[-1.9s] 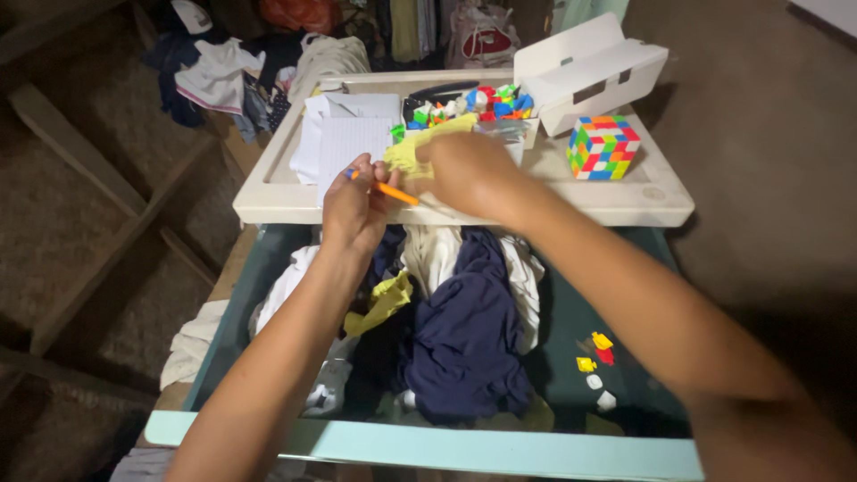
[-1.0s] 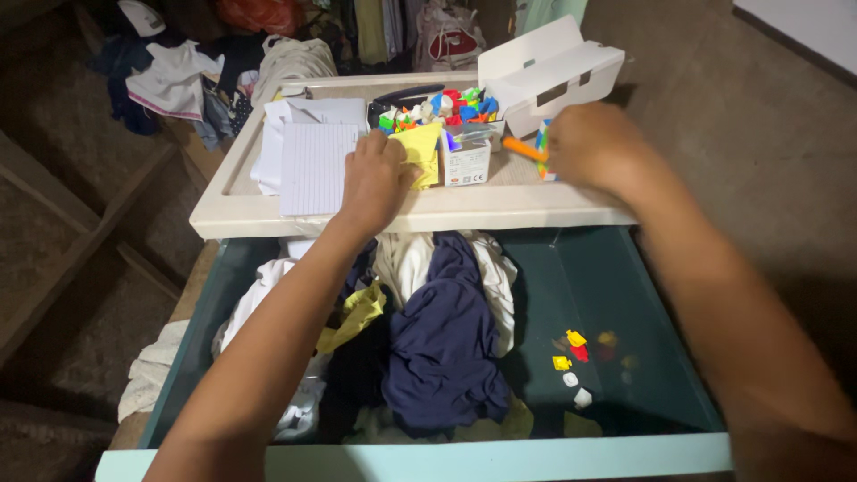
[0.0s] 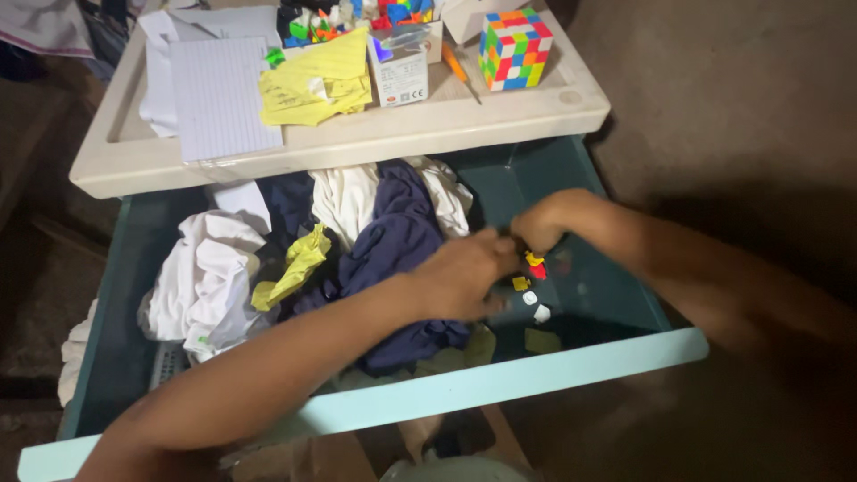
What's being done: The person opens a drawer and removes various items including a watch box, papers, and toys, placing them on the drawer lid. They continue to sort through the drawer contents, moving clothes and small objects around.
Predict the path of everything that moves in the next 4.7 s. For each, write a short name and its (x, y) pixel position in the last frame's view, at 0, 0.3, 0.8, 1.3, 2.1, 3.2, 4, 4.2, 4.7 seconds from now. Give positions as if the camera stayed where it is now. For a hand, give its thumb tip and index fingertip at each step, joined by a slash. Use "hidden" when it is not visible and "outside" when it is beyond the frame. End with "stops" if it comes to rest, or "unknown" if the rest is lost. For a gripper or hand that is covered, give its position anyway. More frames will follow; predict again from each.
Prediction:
crumpled yellow paper: (293, 268) (293, 268) (293, 268) (293, 268) (293, 268) (293, 268) (267, 265) (271, 264) (286, 248)
small yellow paper scrap: (474, 345) (474, 345) hidden hidden hidden outside outside outside hidden
navy blue garment: (395, 254) (384, 253) (387, 259) (384, 253) (382, 259) (373, 282) stops
left hand: (501, 307)/(512, 273) (442, 331)/(442, 328) (438, 325)/(450, 317) (427, 325)/(438, 318) (426, 321)/(435, 320) (435, 262)/(449, 230) (300, 246)/(302, 213) (295, 276)/(294, 231) (284, 263)/(285, 251)
right hand: (541, 259)/(533, 248) (517, 293)/(515, 277) (474, 332)/(476, 334) (457, 334)/(466, 335) (568, 342)/(554, 335) outside outside outside (311, 54)/(285, 14)

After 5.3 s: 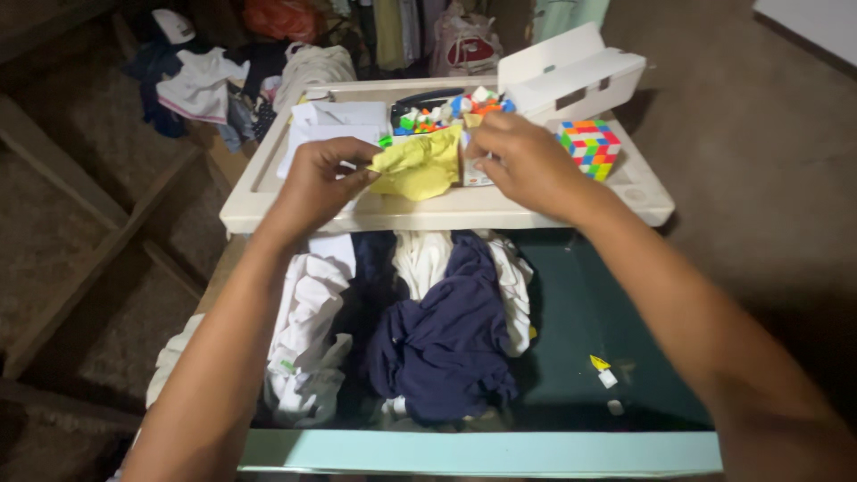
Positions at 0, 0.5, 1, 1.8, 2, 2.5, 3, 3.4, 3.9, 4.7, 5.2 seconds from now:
crumpled yellow paper: (418, 161) (431, 143) (445, 140) (424, 173) stops
red and yellow puzzle cube pieces: hidden hidden hidden (593, 442) (593, 442) hidden hidden hidden hidden (500, 68) (488, 100)
left hand: (373, 176)/(380, 167) (425, 189)/(424, 181) (431, 178)/(428, 172) (495, 347)/(495, 332) (497, 342)/(497, 329) (499, 351)/(496, 343) (508, 354)/(499, 339) (504, 350)/(500, 340) (499, 347)/(499, 336) (494, 343)/(494, 331) (491, 345)/(490, 340)
right hand: (481, 167)/(478, 159) (527, 208)/(528, 201) (591, 287)/(586, 287) (559, 342)/(544, 338) (541, 354)/(541, 348) (536, 437)/(523, 435) (620, 447)/(605, 433) (634, 437)/(603, 416) (619, 431)/(609, 425) (509, 80)/(501, 66) (509, 77)/(501, 65)

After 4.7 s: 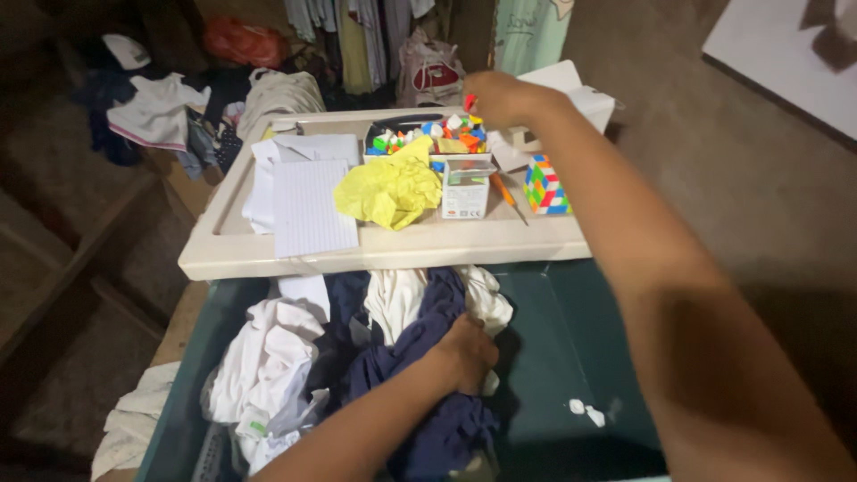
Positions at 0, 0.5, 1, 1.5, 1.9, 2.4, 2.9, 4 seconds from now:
navy blue garment: (422, 359) (424, 374) (428, 388) stops
red and yellow puzzle cube pieces: (470, 102) (460, 135) hidden hidden hidden hidden hidden hidden
left hand: (475, 383)/(474, 369) (472, 385)/(470, 380) (550, 454)/(555, 434) outside outside outside outside outside
right hand: (479, 114)/(471, 100) (480, 112)/(472, 100) (591, 406)/(583, 408) outside outside outside (633, 471)/(622, 468) (634, 465)/(616, 466)

